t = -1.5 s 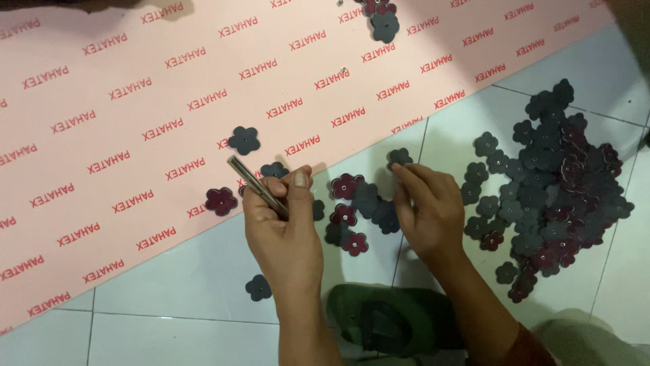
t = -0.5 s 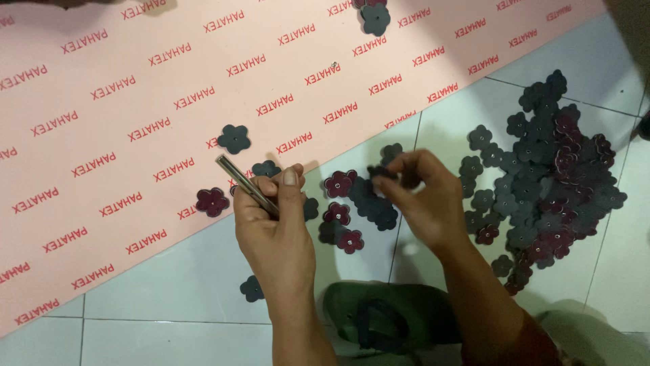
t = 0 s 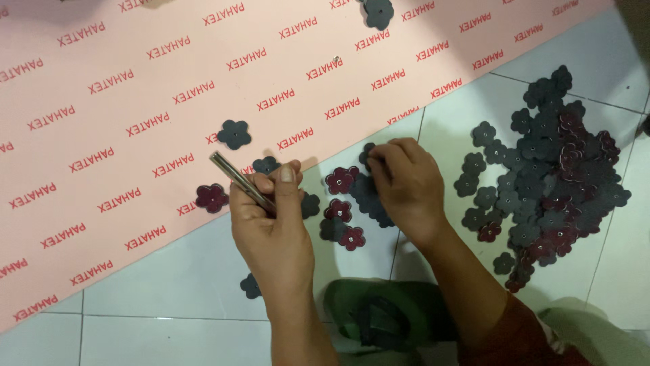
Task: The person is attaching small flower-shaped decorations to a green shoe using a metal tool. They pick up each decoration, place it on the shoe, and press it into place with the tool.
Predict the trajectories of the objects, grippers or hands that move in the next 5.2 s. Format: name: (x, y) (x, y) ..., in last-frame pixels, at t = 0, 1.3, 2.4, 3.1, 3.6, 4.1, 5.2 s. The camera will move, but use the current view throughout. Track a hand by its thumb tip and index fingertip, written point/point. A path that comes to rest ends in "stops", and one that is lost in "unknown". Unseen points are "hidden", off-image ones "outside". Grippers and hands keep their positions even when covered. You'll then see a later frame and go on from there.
metal rod tool: (244, 184) (179, 222) (175, 217) (178, 213) (185, 211) (180, 212) (186, 209)
dark grey flower decoration: hidden (333, 207) (398, 181) stops
dark grey flower decoration: (384, 215) (384, 215) (384, 215) (384, 225) (385, 239) stops
dark grey flower decoration: hidden hidden (381, 206) (381, 206) (381, 206) (382, 205) (400, 208)
left hand: (280, 171)/(275, 187) (216, 191)/(217, 205) (219, 187)/(217, 202) (220, 185)/(219, 200) (225, 183)/(223, 197) (223, 183)/(222, 200) (228, 182)/(227, 198)
right hand: (372, 160)/(374, 151) (345, 210)/(347, 202) (402, 195)/(405, 189) (391, 235)/(394, 228) (387, 244)/(389, 237) (384, 221)/(395, 201) (401, 213)/(406, 207)

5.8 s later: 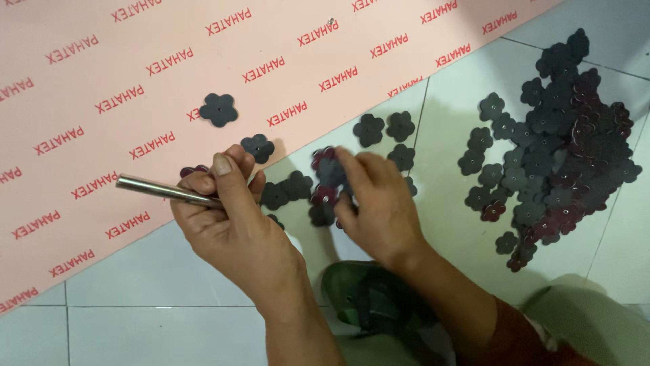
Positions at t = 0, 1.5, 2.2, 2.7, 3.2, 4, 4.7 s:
metal rod tool: (170, 192) (157, 199) (160, 198) (159, 198) (161, 195) (128, 221) (125, 228)
dark grey flower decoration: (334, 173) (342, 216) (339, 187) (337, 190) (337, 190) (337, 190) (316, 172)
maroon flower decoration with grey back: (351, 226) (351, 226) (351, 226) (349, 239) (357, 228) (359, 193) (328, 189)
maroon flower decoration with grey back: (324, 160) (292, 208) stops
left hand: (214, 161)/(214, 179) (207, 168)/(207, 184) (207, 166)/(208, 184) (207, 164)/(206, 180) (208, 163)/(208, 181) (177, 180)/(180, 195) (170, 187)/(175, 203)
right hand: (341, 202)/(342, 151) (371, 192)/(372, 182) (352, 196)/(348, 184) (360, 258)/(360, 238) (375, 231)/(370, 218) (372, 194)/(372, 184) (338, 179)/(340, 168)

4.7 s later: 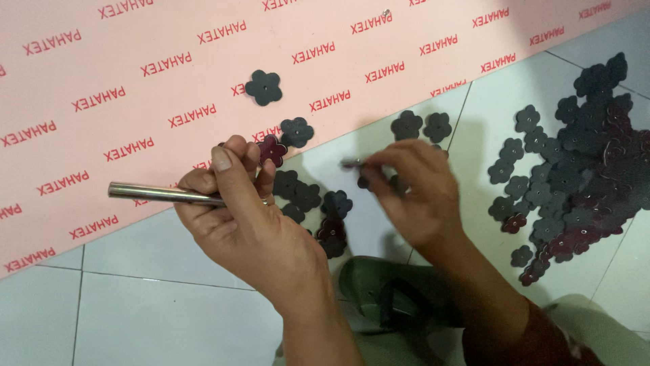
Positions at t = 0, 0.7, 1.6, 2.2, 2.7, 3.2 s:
metal rod tool: (168, 194) (177, 187) (151, 215) (156, 211) (159, 207) (161, 206)
dark grey flower decoration: (351, 163) (369, 151) (373, 144) stops
maroon flower decoration with grey back: (337, 203) (337, 203) (333, 204) (349, 216) (369, 210) hidden
left hand: (216, 158)/(217, 176) (222, 152)/(225, 169) (182, 174)/(191, 187) (186, 171)/(197, 186) (192, 168)/(204, 180) (193, 165)/(203, 184)
right hand: (369, 173)/(373, 162) (377, 156)/(377, 151) (345, 217)/(343, 195) (356, 226)/(360, 213) (375, 219)/(375, 208) (340, 208)/(339, 202)

